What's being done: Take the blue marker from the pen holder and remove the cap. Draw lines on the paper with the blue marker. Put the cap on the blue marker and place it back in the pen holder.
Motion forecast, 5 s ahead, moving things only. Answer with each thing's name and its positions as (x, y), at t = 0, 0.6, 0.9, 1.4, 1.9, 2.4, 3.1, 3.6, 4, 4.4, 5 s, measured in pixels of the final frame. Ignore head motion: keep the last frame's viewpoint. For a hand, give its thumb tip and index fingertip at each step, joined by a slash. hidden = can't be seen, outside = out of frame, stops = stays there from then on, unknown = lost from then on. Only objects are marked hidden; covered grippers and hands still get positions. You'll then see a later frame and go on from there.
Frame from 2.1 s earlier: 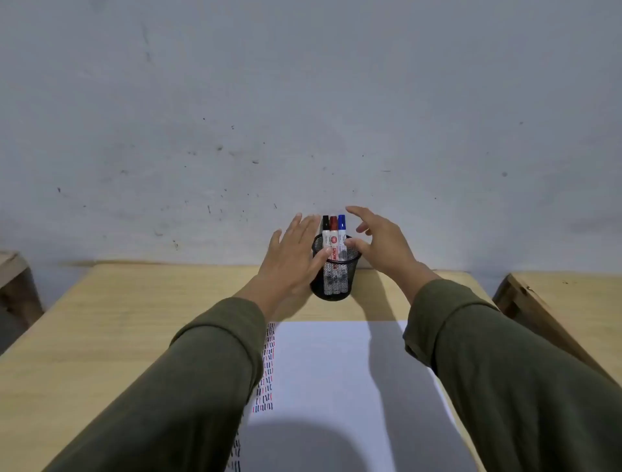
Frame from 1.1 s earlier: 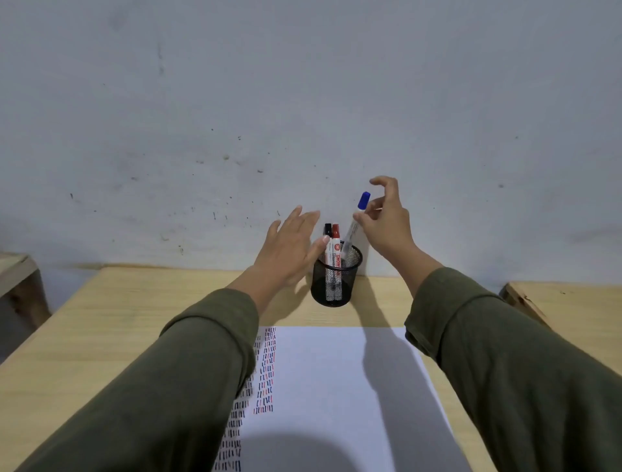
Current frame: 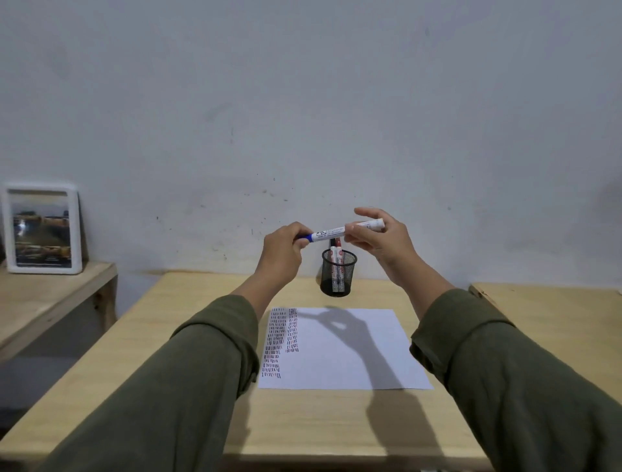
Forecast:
blue marker: (342, 232) (360, 233) (351, 240) (321, 255) (319, 283) (318, 304) (321, 333) (317, 341) (317, 341) (320, 339) (319, 314)
blue marker cap: (304, 238) (318, 230) (312, 241) (285, 262) (239, 296) (251, 327) stops
left hand: (300, 237)/(310, 235) (316, 231)/(322, 225) (308, 240)/(313, 238) (282, 257)/(287, 263) (248, 291)/(243, 300) (251, 329)/(251, 329) (267, 361)/(245, 332) (269, 364)/(245, 331) (268, 364)/(245, 333) (267, 363)/(244, 332) (245, 328)/(255, 320)
right hand: (347, 230)/(353, 215) (335, 226)/(331, 227) (327, 236)/(322, 237) (295, 257)/(292, 256) (296, 288)/(293, 282) (296, 310)/(292, 305) (299, 339)/(297, 336) (294, 348)/(293, 347) (294, 347)/(293, 348) (300, 345)/(296, 346) (296, 318)/(294, 318)

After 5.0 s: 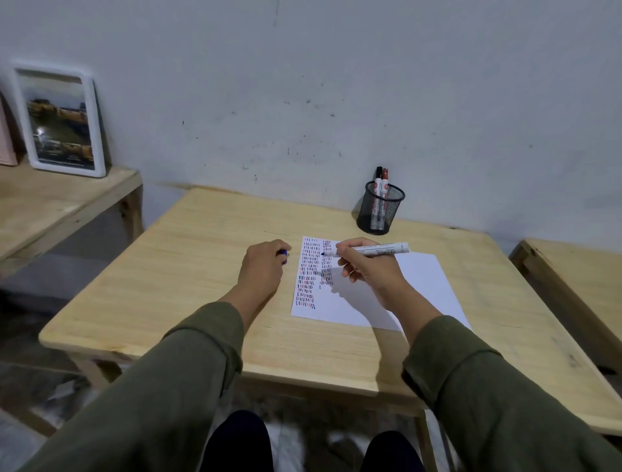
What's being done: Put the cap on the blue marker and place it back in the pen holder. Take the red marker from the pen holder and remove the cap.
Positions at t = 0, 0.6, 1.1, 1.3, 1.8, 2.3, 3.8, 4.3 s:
blue marker: (367, 250) (372, 229) (375, 224) (381, 224) (367, 204) (414, 170) (388, 197) (388, 195)
blue marker cap: (283, 253) (316, 230) (330, 227) (336, 228) (334, 194) (428, 138) (390, 175) (390, 172)
left hand: (278, 255)/(288, 248) (309, 228)/(316, 223) (327, 218)/(332, 225) (329, 222)/(334, 225) (329, 190)/(333, 185) (380, 169)/(369, 162) (380, 191)/(368, 179) (379, 190)/(366, 177)
right hand: (338, 251)/(336, 251) (342, 228)/(339, 225) (344, 225)/(341, 223) (349, 225)/(346, 223) (395, 184)/(359, 195) (411, 170)/(435, 129) (386, 184)/(386, 163) (385, 185)/(390, 168)

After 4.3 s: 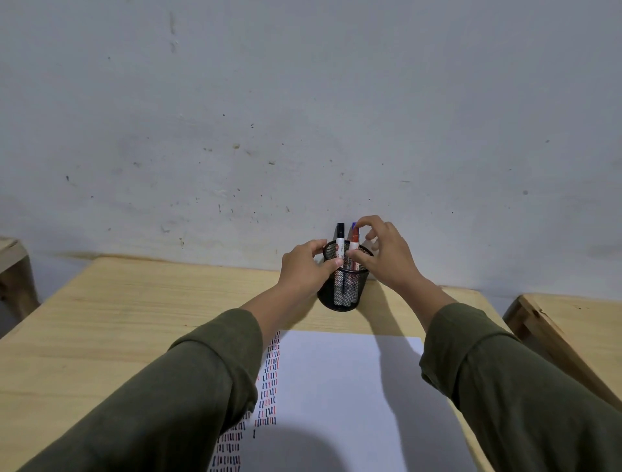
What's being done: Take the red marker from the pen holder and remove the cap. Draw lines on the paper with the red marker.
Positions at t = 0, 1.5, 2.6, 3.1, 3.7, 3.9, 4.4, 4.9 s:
red marker: (352, 263) (468, 381) (323, 416) outside outside outside (314, 461) (307, 468)
red marker cap: (355, 235) (334, 284) (208, 305) (177, 411) (191, 412) (191, 409) (197, 420) (197, 420)
left hand: (341, 258)/(324, 237) (325, 269)/(336, 256) (192, 285)/(208, 301) (203, 413)/(198, 420) (203, 418)/(208, 402) (205, 415)/(208, 401) (226, 458)/(176, 389) (227, 460)/(174, 387)
right hand: (349, 250)/(354, 226) (400, 291)/(375, 287) (294, 341)/(272, 339) (280, 421)/(266, 413) (286, 438)/(280, 439) (285, 436)/(279, 433) (287, 429)/(279, 427) (284, 430)/(276, 435)

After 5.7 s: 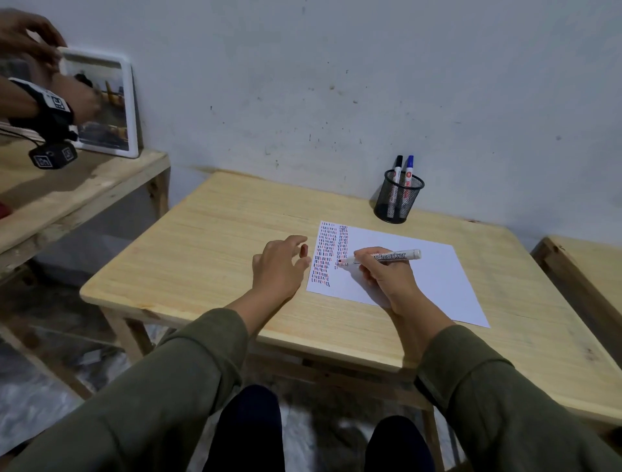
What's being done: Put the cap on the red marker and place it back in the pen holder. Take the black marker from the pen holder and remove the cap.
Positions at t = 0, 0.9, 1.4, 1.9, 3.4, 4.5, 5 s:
red marker: (381, 258) (430, 176) (443, 166) (421, 160) (413, 170) (402, 189) (402, 189)
black marker: (395, 186) (395, 186) (395, 186) (395, 186) (395, 186) (406, 180) (422, 162)
red marker cap: (303, 251) (364, 180) (386, 172) (381, 142) (417, 153) (401, 162) (401, 162)
black marker cap: (398, 162) (398, 162) (398, 162) (398, 162) (398, 162) (411, 160) (418, 126)
left hand: (307, 253)/(303, 234) (357, 170)/(362, 173) (382, 168)/(382, 171) (374, 140)/(365, 139) (398, 177)/(389, 169) (400, 175)/(387, 166) (412, 124)/(415, 122)
right hand: (360, 257)/(356, 256) (393, 177)/(388, 172) (404, 165)/(400, 166) (447, 142)/(405, 150) (409, 170)/(415, 145) (405, 168)/(415, 151) (418, 138)/(434, 130)

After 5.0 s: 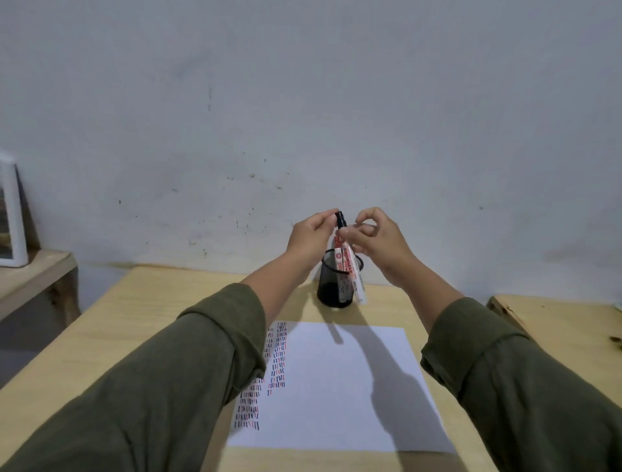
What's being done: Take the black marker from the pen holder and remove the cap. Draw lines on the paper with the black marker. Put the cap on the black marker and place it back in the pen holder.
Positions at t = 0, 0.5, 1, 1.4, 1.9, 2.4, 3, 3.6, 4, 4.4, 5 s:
black marker: (351, 257) (345, 313) (313, 307) (362, 307) (368, 322) (322, 381) (294, 426) (292, 425) (291, 424) (291, 428) (296, 409)
black marker cap: (340, 219) (303, 249) (278, 254) (308, 240) (318, 252) (224, 318) (220, 371) (218, 378) (218, 378) (218, 378) (231, 354)
left hand: (334, 218)/(339, 212) (302, 227)/(302, 239) (275, 226)/(282, 247) (303, 228)/(312, 226) (316, 236)/(320, 238) (251, 312)/(251, 310) (232, 375)/(227, 351) (251, 403)/(214, 346) (251, 403)/(216, 348) (251, 403)/(218, 350) (230, 345)/(234, 340)
right hand: (342, 232)/(357, 223) (353, 251)/(334, 248) (347, 252)/(315, 243) (357, 235)/(342, 243) (339, 244)/(330, 250) (306, 308)/(307, 307) (286, 361)/(286, 356) (289, 379)/(286, 386) (286, 385)/(285, 391) (288, 389)/(285, 397) (294, 347)/(286, 346)

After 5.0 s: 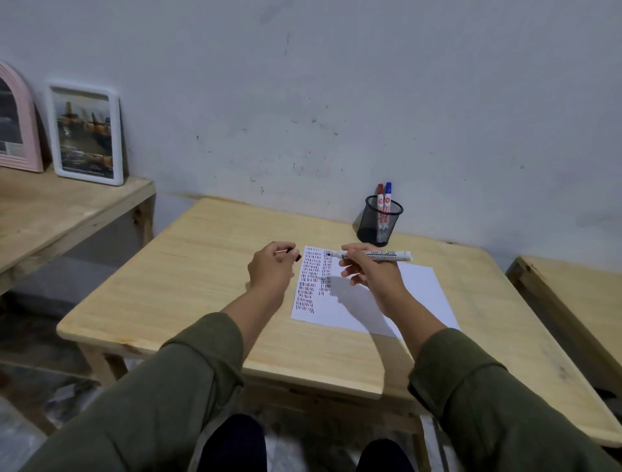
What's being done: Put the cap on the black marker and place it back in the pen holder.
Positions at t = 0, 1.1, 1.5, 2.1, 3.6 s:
black marker: (370, 256) (386, 219) (402, 217) (383, 226) (389, 211)
black marker cap: (296, 256) (345, 217) (359, 217) (372, 189) (397, 190)
left hand: (295, 251)/(298, 247) (342, 201)/(343, 216) (356, 210)/(357, 215) (369, 181)/(368, 186) (378, 205)/(367, 195)
right hand: (348, 253)/(342, 252) (362, 216)/(354, 212) (376, 211)/(366, 211) (383, 215)/(383, 212) (392, 205)/(397, 182)

